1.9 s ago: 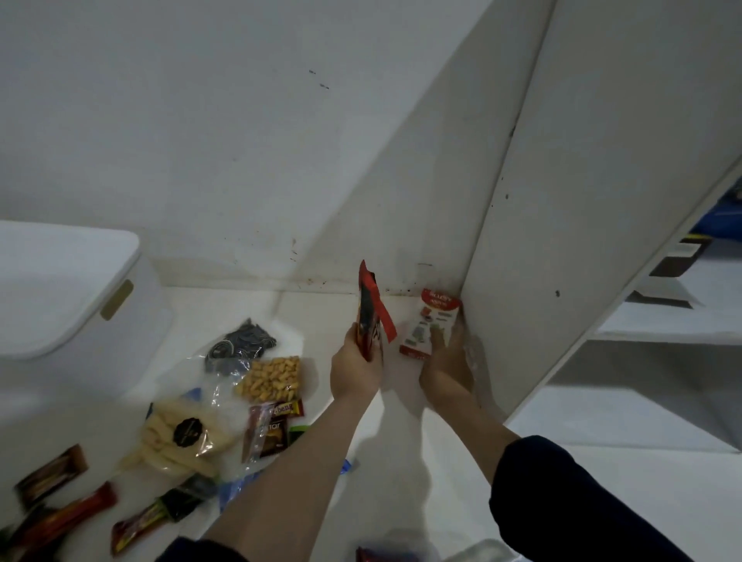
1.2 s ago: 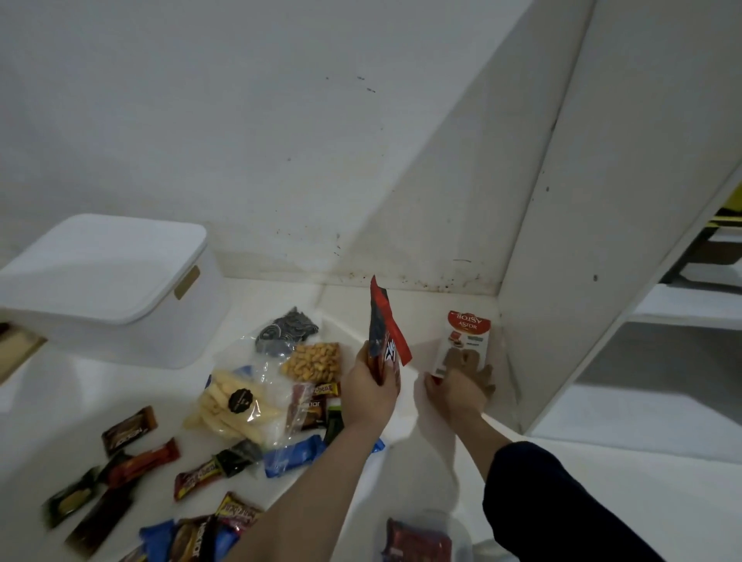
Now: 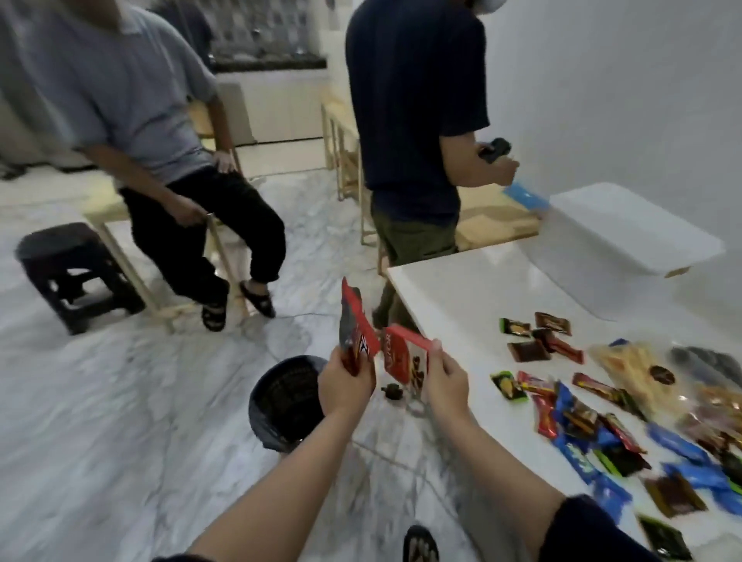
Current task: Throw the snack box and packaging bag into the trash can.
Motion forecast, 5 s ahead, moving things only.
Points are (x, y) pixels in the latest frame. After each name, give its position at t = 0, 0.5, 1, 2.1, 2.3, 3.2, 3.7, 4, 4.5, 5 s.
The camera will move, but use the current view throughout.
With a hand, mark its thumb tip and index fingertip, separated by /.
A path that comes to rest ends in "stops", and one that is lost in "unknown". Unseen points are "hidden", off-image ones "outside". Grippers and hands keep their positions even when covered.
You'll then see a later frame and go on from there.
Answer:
red snack pouch: (355, 333) (288, 364) (286, 374) (307, 399) (307, 399) hidden hidden hidden hidden hidden
small red and white snack box: (408, 359) (325, 364) (310, 372) hidden hidden hidden hidden hidden hidden hidden
left hand: (364, 351)/(357, 352) (298, 371)/(292, 376) (299, 373)/(277, 382) (364, 338)/(346, 340) (430, 329)/(414, 331) unknown
right hand: (434, 338)/(413, 350) (338, 344)/(326, 361) (318, 359)/(316, 371) (395, 325)/(404, 328) (464, 329)/(475, 331) unknown

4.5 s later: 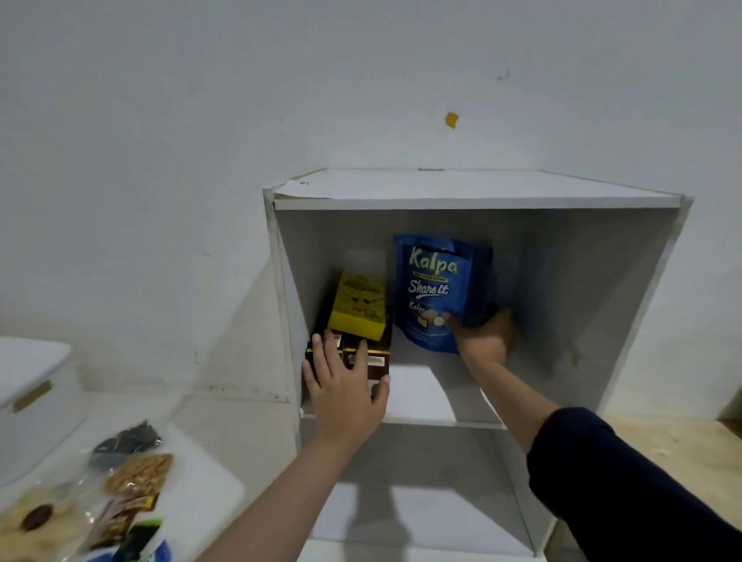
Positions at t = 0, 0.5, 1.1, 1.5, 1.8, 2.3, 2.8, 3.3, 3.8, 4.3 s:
stack of yellow, brown and black snack boxes: (356, 327) (354, 339) (353, 370) (353, 369) (352, 371) (369, 366) (369, 368) (349, 433) outside hidden
blue Kalpa snack pouches: (439, 292) (452, 306) (454, 340) (449, 342) (447, 341) (451, 342) (463, 341) (490, 413) outside outside
left hand: (382, 377)/(359, 346) (383, 392)/(360, 359) (378, 415)/(280, 394) (355, 371)/(341, 413) (339, 371)/(331, 417) (378, 380)/(342, 408) (375, 384)/(352, 399) (333, 486)/(312, 482) outside unknown
right hand: (441, 311)/(488, 305) (474, 330)/(476, 321) (483, 359)/(486, 349) (480, 364)/(483, 353) (476, 365)/(479, 353) (478, 365)/(479, 352) (490, 367)/(489, 354) (538, 459)/(541, 432) outside unknown

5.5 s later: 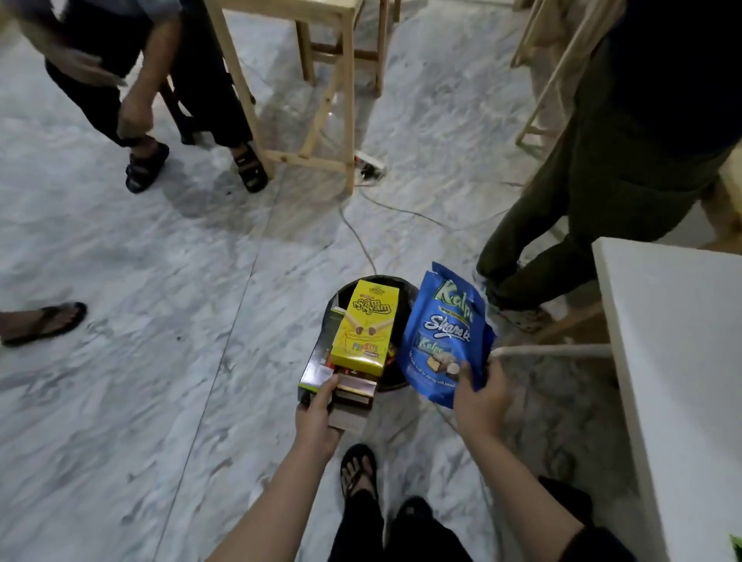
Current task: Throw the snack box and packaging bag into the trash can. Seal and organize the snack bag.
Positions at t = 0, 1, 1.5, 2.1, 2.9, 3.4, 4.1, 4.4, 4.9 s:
stack of yellow, brown and black snack boxes: (356, 348) (370, 339) (370, 339) hidden hidden hidden hidden hidden hidden
blue Kalpa snack pouches: (446, 335) (404, 327) (404, 327) hidden hidden hidden hidden hidden hidden
left hand: (341, 381)/(337, 376) (375, 332)/(371, 350) (420, 358)/(406, 372) outside outside outside unknown
right hand: (466, 362)/(471, 357) (419, 332)/(433, 327) (476, 380)/(495, 379) outside outside outside outside unknown

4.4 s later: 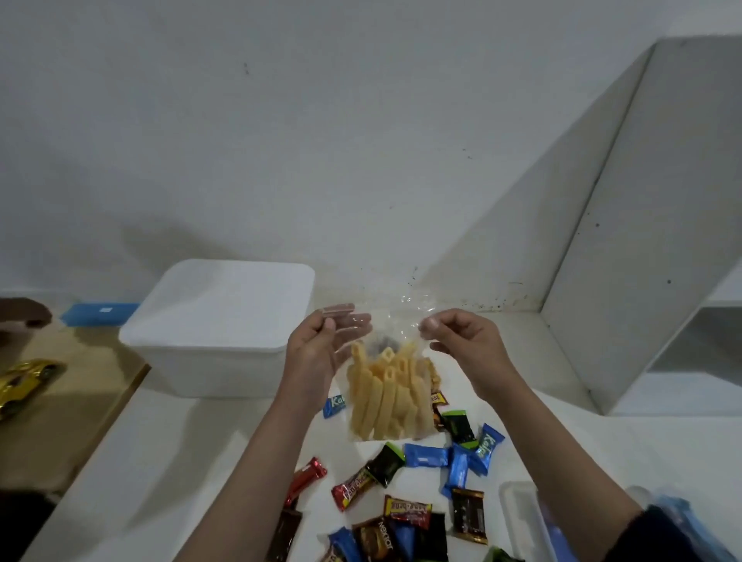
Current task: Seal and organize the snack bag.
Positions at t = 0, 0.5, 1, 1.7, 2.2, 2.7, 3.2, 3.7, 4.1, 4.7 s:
clear bag of yellow snack sticks: (391, 385) (396, 373) (410, 368) (397, 399) (409, 411) (412, 439) (409, 441) (415, 420) (407, 425) (410, 417)
left hand: (332, 319)/(354, 309) (332, 319)/(357, 309) (389, 309)/(375, 266) (415, 336)/(414, 334) (427, 341)/(425, 337) (418, 346)/(414, 355) (406, 350)/(401, 354) (413, 345)/(413, 347) (390, 348)/(403, 311) (400, 355)/(397, 329)
right hand: (425, 324)/(423, 325) (430, 309)/(423, 310) (421, 311)/(421, 319) (419, 335)/(421, 334) (433, 337)/(434, 343) (429, 341)/(430, 351) (421, 341)/(421, 350) (420, 334)/(424, 343) (423, 331)/(423, 342) (419, 336)/(422, 345)

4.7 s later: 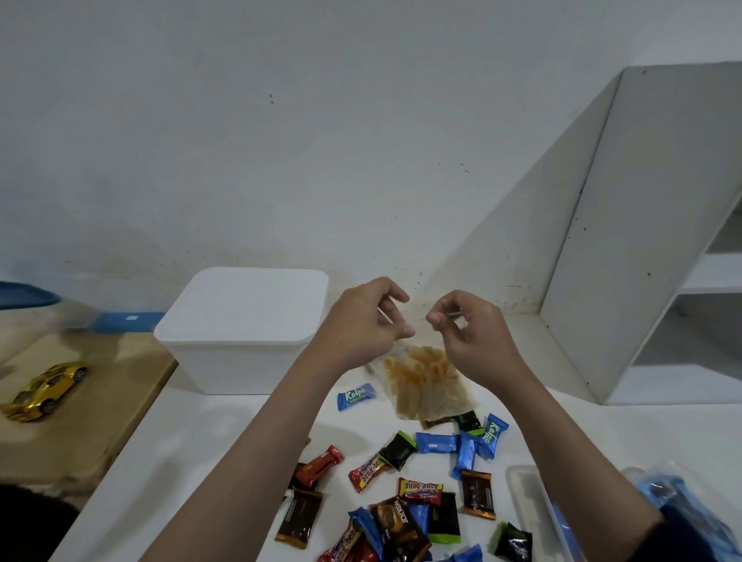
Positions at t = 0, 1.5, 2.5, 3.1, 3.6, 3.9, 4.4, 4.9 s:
clear bag of yellow snack sticks: (423, 375) (407, 374) (404, 363) (396, 362) (393, 360) (393, 360) (391, 360) (386, 365)
left hand: (413, 327)/(410, 305) (397, 320)/(397, 316) (399, 304)/(399, 308) (392, 303)/(389, 308) (382, 301)/(383, 307) (389, 302)/(391, 303) (384, 298)/(384, 302) (384, 296)/(382, 304)
right hand: (429, 312)/(431, 319) (414, 322)/(419, 319) (415, 310)/(415, 311) (403, 308)/(401, 309) (407, 304)/(405, 309) (404, 305)/(402, 307) (405, 303)/(412, 310) (401, 309)/(405, 312)

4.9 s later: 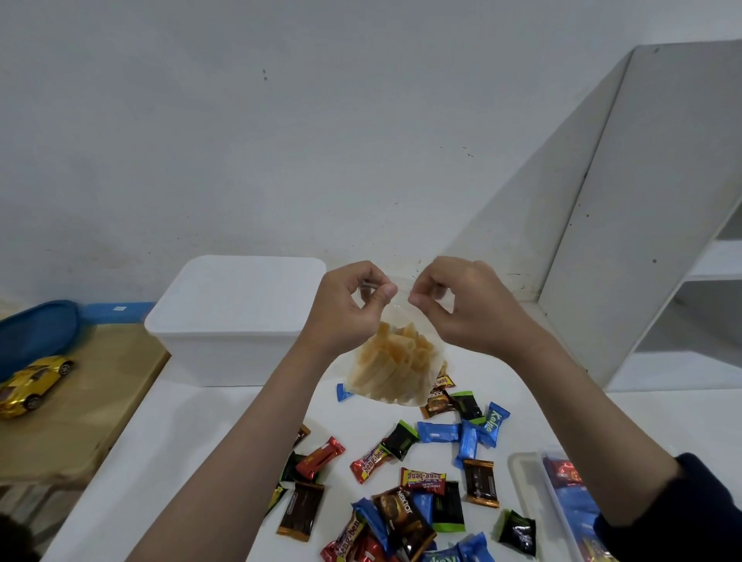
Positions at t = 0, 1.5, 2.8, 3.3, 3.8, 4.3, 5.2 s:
clear bag of yellow snack sticks: (395, 357) (398, 333) (406, 335) (406, 338) (408, 345) (406, 344) (414, 338)
left hand: (393, 284)/(390, 293) (387, 278)/(385, 284) (396, 281)/(388, 288) (403, 281)/(404, 286) (409, 281)/(408, 285) (398, 279)/(398, 284) (382, 282)/(373, 271)
right hand: (411, 298)/(415, 301) (420, 288)/(419, 290) (423, 289)/(428, 290) (419, 288)/(419, 288) (417, 287)/(416, 287) (418, 281)/(424, 282) (440, 275)/(455, 279)

